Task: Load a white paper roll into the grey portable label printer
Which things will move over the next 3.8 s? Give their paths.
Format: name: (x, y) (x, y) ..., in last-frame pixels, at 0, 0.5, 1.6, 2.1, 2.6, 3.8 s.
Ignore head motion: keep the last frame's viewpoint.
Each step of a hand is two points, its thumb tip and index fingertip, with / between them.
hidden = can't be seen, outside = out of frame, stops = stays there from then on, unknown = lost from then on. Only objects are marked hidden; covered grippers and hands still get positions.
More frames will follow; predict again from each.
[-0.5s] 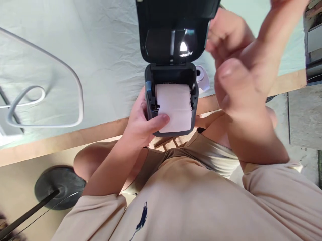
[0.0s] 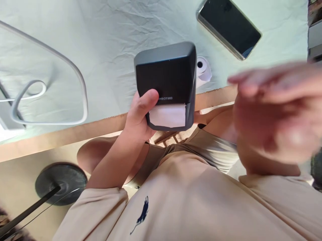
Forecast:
grey portable label printer: hidden (176, 89) (166, 75) (162, 80) (166, 78) (169, 53)
white paper roll: hidden (174, 113) (166, 91) (163, 100) (168, 98) (172, 54)
right hand: (265, 158)/(233, 131) outside/(206, 208) unknown

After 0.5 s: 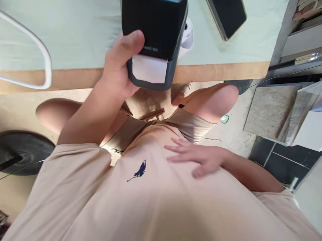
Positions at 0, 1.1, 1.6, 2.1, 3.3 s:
grey portable label printer: (152, 39) (149, 31) (143, 33) (148, 33) outside
white paper roll: (149, 69) (148, 53) (142, 60) (148, 59) (156, 2)
left hand: (147, 30)/(165, 7) (96, 6)/(144, 22) (124, 16)/(142, 20) (126, 20)/(142, 33) outside

